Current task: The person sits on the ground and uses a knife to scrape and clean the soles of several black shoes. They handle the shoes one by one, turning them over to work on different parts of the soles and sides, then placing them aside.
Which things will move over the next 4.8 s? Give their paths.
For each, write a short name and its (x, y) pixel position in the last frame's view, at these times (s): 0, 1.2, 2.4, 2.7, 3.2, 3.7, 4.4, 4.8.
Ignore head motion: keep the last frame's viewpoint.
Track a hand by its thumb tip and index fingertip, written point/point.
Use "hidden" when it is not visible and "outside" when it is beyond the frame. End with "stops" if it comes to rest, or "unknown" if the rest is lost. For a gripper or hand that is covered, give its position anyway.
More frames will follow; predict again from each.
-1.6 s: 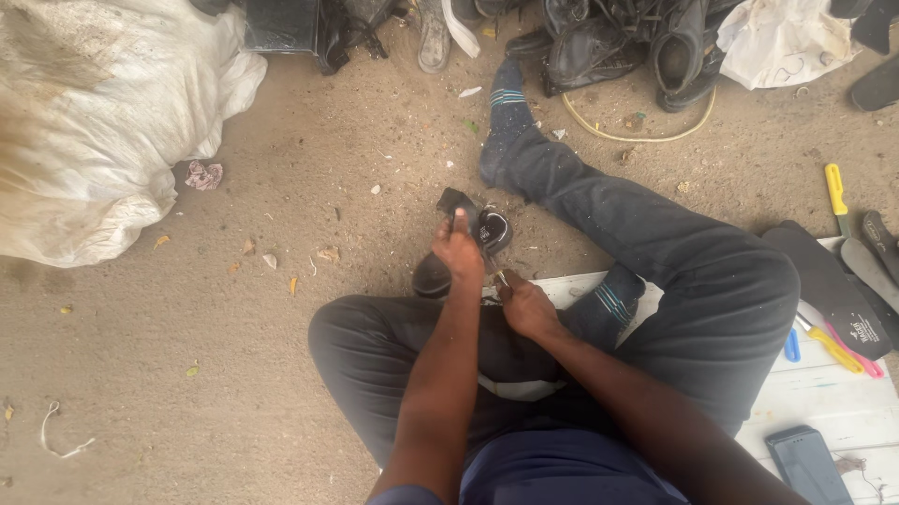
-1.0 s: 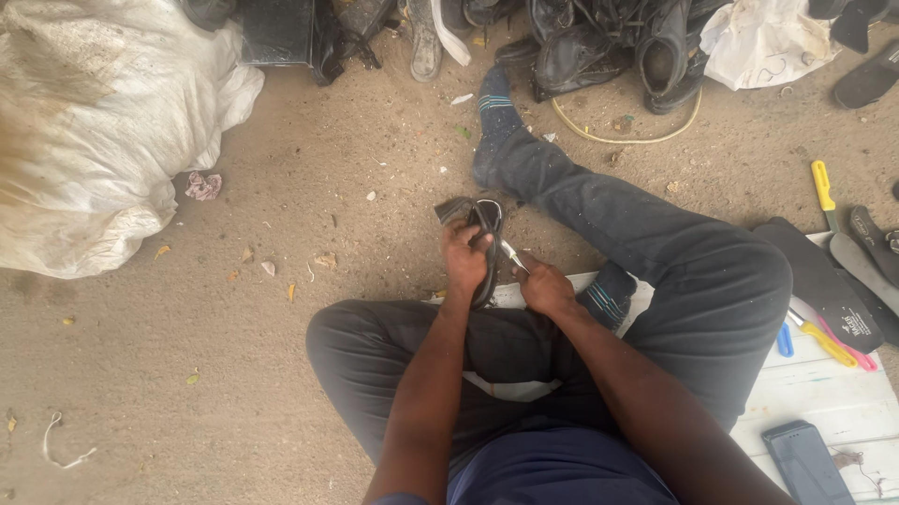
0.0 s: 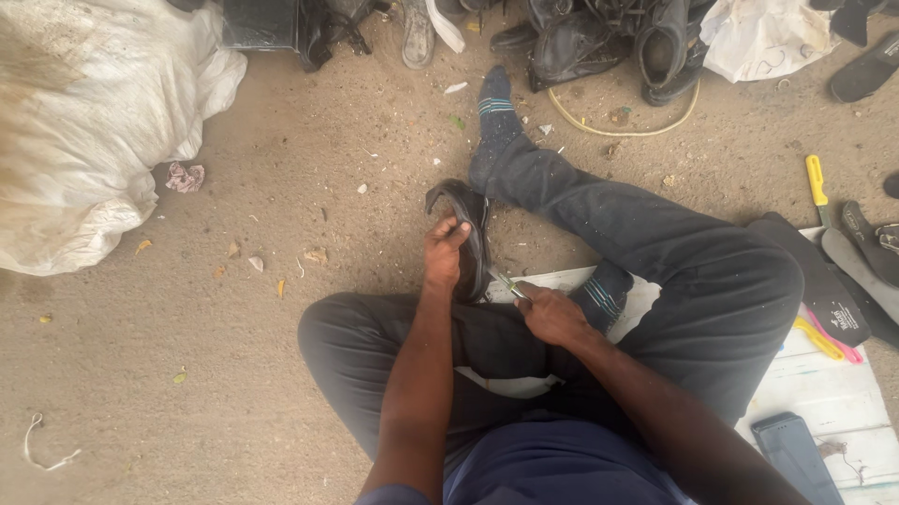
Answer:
knife with yellow and white handle: (510, 285) (519, 282) (545, 271) (531, 282) (513, 270) (522, 236) (506, 236) (509, 266)
black shoe with white-stitched sole: (471, 245) (487, 223) (510, 222) (514, 222) (502, 228) (496, 229) stops
left hand: (472, 219)/(470, 212) (479, 210)/(471, 212) (472, 211)/(490, 220) (469, 211)/(485, 219) (443, 221)/(432, 224) (459, 201)/(447, 212) (477, 223)/(467, 226) (459, 231)/(450, 239)
right hand: (519, 297)/(520, 292) (528, 301)/(530, 297) (546, 292)/(548, 290) (527, 302)/(530, 301) (515, 293)/(522, 274) (527, 257)/(533, 232) (512, 249)/(511, 237) (523, 280)/(519, 264)

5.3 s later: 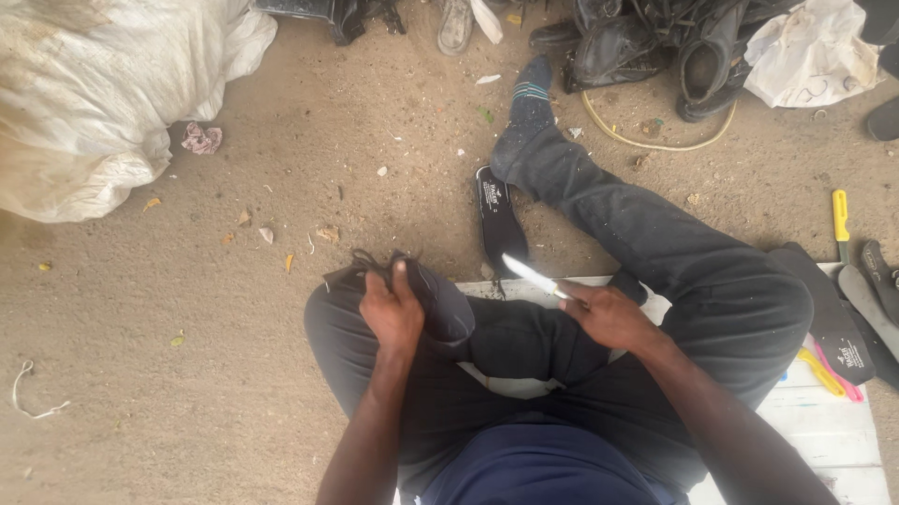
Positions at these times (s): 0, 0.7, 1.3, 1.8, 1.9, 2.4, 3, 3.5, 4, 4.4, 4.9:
knife with yellow and white handle: (538, 279) (500, 253) (527, 228) (506, 211) (526, 224) (510, 223) (490, 260) (482, 264) (513, 243) (533, 234) (529, 189)
black shoe with white-stitched sole: (500, 224) (473, 206) (476, 211) (476, 211) (476, 211) (463, 210) outside hidden hidden hidden hidden
black leather shoe upper: (433, 300) (449, 230) (376, 192) hidden hidden hidden hidden hidden hidden hidden hidden
black lace-up shoe: (614, 56) (614, 56) (614, 56) (614, 56) (614, 56) (614, 56) (614, 56) (475, 140) (449, 207) (469, 206) (476, 211)
black slip-on flat shoe: hidden hidden hidden hidden hidden hidden hidden (541, 108) (445, 145) stops
left hand: (400, 261)/(393, 271) (467, 196)/(438, 187) (378, 224)/(352, 195) (799, 102)/(786, 23) (560, 112)/(538, 98) (443, 213)/(437, 215) (557, 45)/(508, 23) (447, 162)/(442, 166) (478, 259)/(479, 279) (435, 149)/(424, 134) (459, 184)/(399, 150)
right hand: (562, 303)/(555, 283) (512, 271)/(508, 247) (536, 250)/(540, 228) (527, 244)/(527, 226) (533, 240)/(536, 223) (524, 252)/(528, 234) (503, 283)/(503, 263) (496, 282)/(494, 265) (519, 261)/(521, 243) (555, 256)/(545, 255) (543, 203)/(546, 200)

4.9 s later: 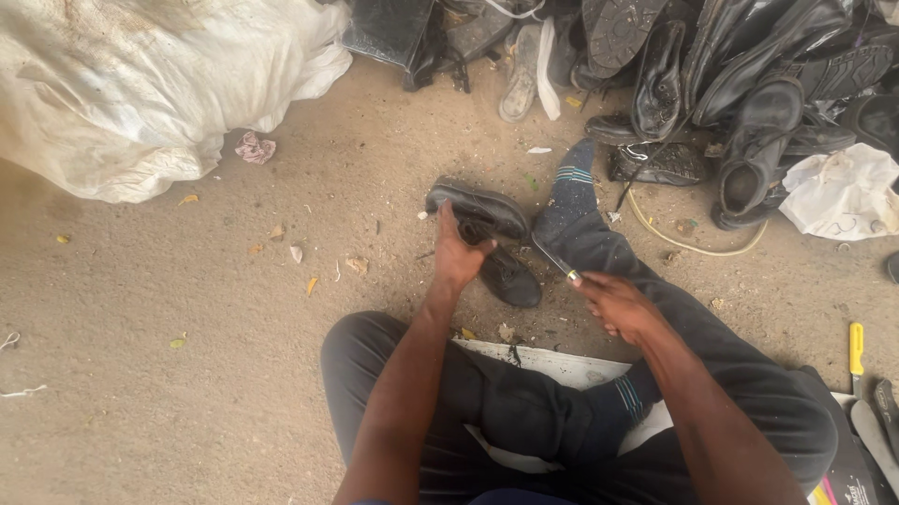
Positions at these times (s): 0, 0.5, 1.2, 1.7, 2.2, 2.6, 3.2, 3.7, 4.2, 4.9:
knife with yellow and white handle: (562, 264) (524, 256) (520, 234) (507, 228) (504, 225) (543, 254) (528, 251) (561, 215) (584, 324) (550, 290)
black lace-up shoe: (503, 272) (500, 266) (504, 255) (498, 256) (493, 257) (509, 257) (485, 274) (484, 268) (480, 259) (482, 250)
black slip-on flat shoe: (480, 209) (488, 201) (495, 203) (495, 202) (500, 203) (550, 183) (528, 191) stops
left hand: (494, 245)/(443, 201) (462, 204)/(457, 192) (464, 215)/(461, 178) (468, 220)/(456, 176) (471, 217)/(463, 176) (469, 217)/(478, 207) (509, 257)/(491, 232) (524, 250)/(508, 213) (459, 243)/(455, 221) (454, 273)/(449, 261)
right hand: (574, 281)/(575, 277) (538, 261)/(530, 269) (528, 235)/(516, 248) (513, 231)/(504, 244) (515, 239)/(504, 249) (557, 267)/(539, 274) (535, 253)/(521, 264) (579, 217)/(557, 220) (582, 327)/(571, 330) (548, 328)/(558, 320)

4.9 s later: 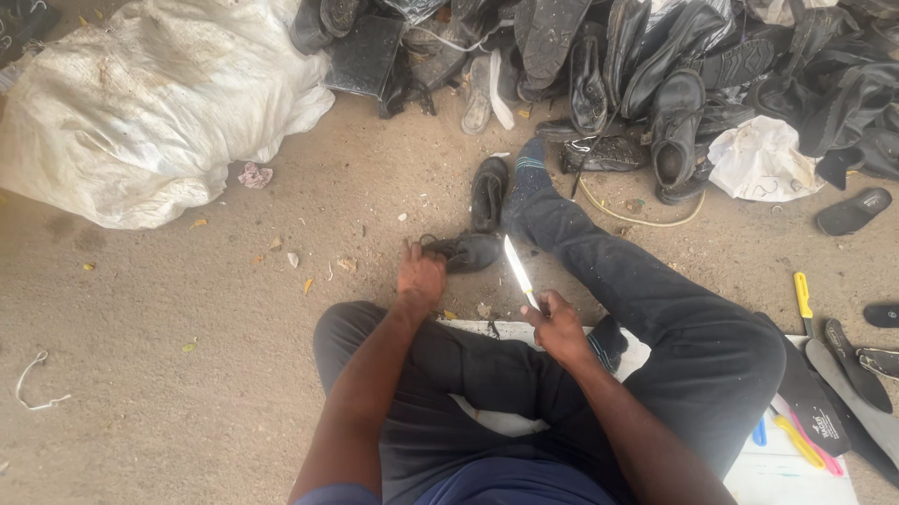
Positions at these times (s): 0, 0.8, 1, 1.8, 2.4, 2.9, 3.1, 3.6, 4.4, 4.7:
knife with yellow and white handle: (521, 275) (524, 288) (517, 282) (522, 307) (497, 290) (491, 311) (490, 306) (488, 324) (506, 321) (524, 343)
black lace-up shoe: (461, 252) (500, 245) (501, 245) (499, 255) (496, 255) (498, 262) (499, 263) (505, 275) (519, 274) (527, 289)
left hand: (436, 272)/(431, 264) (472, 266)/(479, 249) (474, 268)/(472, 265) (484, 277)/(484, 271) (478, 275)/(478, 268) (490, 280)/(487, 275) (492, 281)/(488, 280) (499, 284)/(499, 284) (502, 294)/(499, 297) (522, 321)/(525, 312)
right hand: (523, 308)/(532, 303) (529, 310)/(536, 297) (525, 306)/(532, 289) (526, 326)/(529, 305) (499, 311)/(499, 312) (489, 315)/(485, 314) (483, 317)/(479, 330) (481, 333)/(481, 320) (498, 323)/(493, 332) (517, 357)/(513, 366)

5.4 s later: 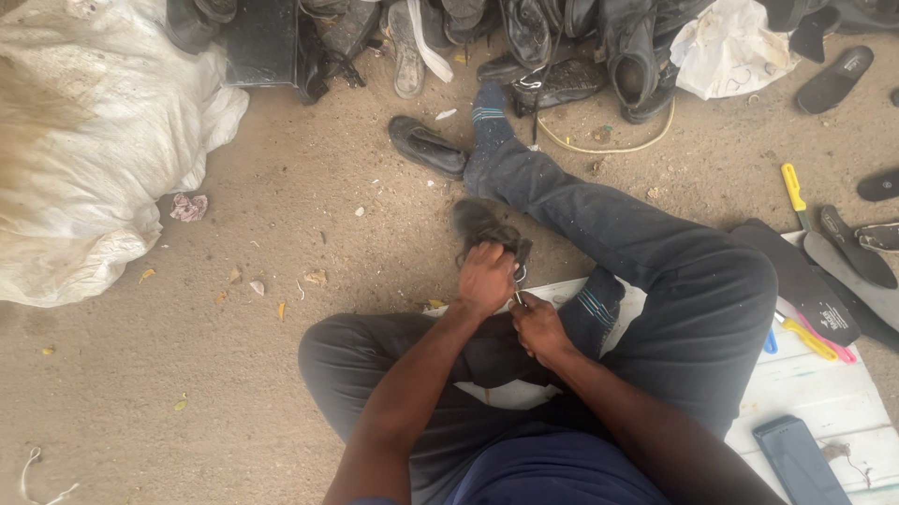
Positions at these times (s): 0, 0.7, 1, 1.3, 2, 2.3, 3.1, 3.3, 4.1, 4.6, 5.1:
knife with yellow and white handle: (518, 295) (505, 274) (498, 265) (496, 276) (497, 234) (495, 236) (495, 275) (496, 282) (502, 305) (519, 299) (501, 283)
black lace-up shoe: (487, 233) (431, 274) (433, 271) (443, 267) (463, 235) (459, 242) (458, 244) (458, 243) (466, 240) (464, 240) (457, 235)
left hand: (513, 268)/(506, 268) (482, 241)/(480, 244) (471, 224)/(467, 224) (460, 213)/(460, 217) (475, 222)/(470, 210) (466, 218)/(460, 212) (457, 214)/(457, 205) (461, 213)/(461, 206) (463, 205)/(459, 200) (453, 206)/(454, 201) (428, 199)/(438, 199)
right hand: (512, 298)/(506, 308) (519, 290)/(525, 297) (505, 282)/(507, 279) (500, 290)/(503, 284) (498, 244)/(498, 235) (507, 251)/(506, 240) (504, 286)/(502, 285) (505, 296)/(509, 305) (507, 326)/(513, 336) (521, 314)/(528, 290) (505, 302)/(504, 283)

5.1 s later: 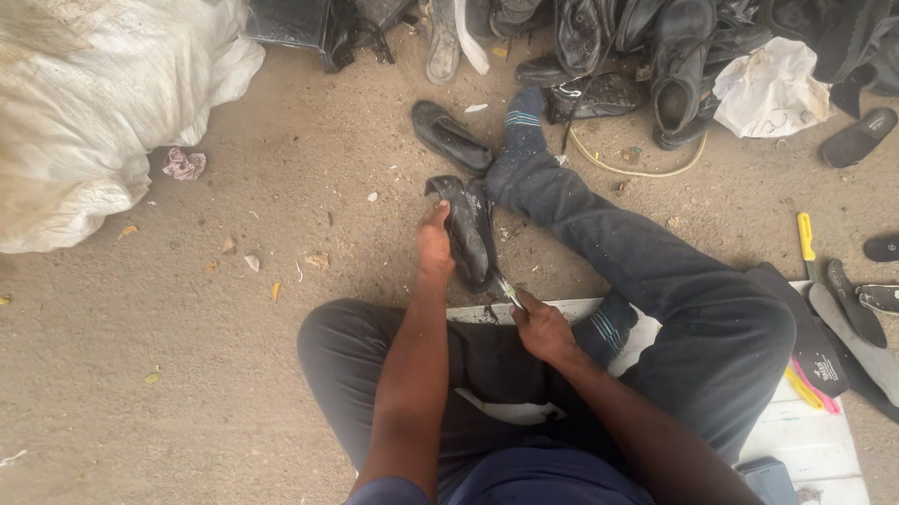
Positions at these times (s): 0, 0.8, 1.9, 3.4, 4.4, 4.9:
knife with yellow and white handle: (507, 290) (511, 263) (493, 279) (492, 258) (527, 256) (528, 262)
left hand: (447, 194)/(456, 196) (461, 230)/(460, 238) (443, 246)/(406, 221) (454, 229)/(441, 223) (444, 218)/(425, 216) (427, 200)/(420, 203)
right hand: (509, 310)/(510, 290) (520, 293)/(522, 271) (495, 297)/(500, 287) (499, 270)/(495, 255) (549, 280)/(553, 266) (543, 285)/(543, 267)

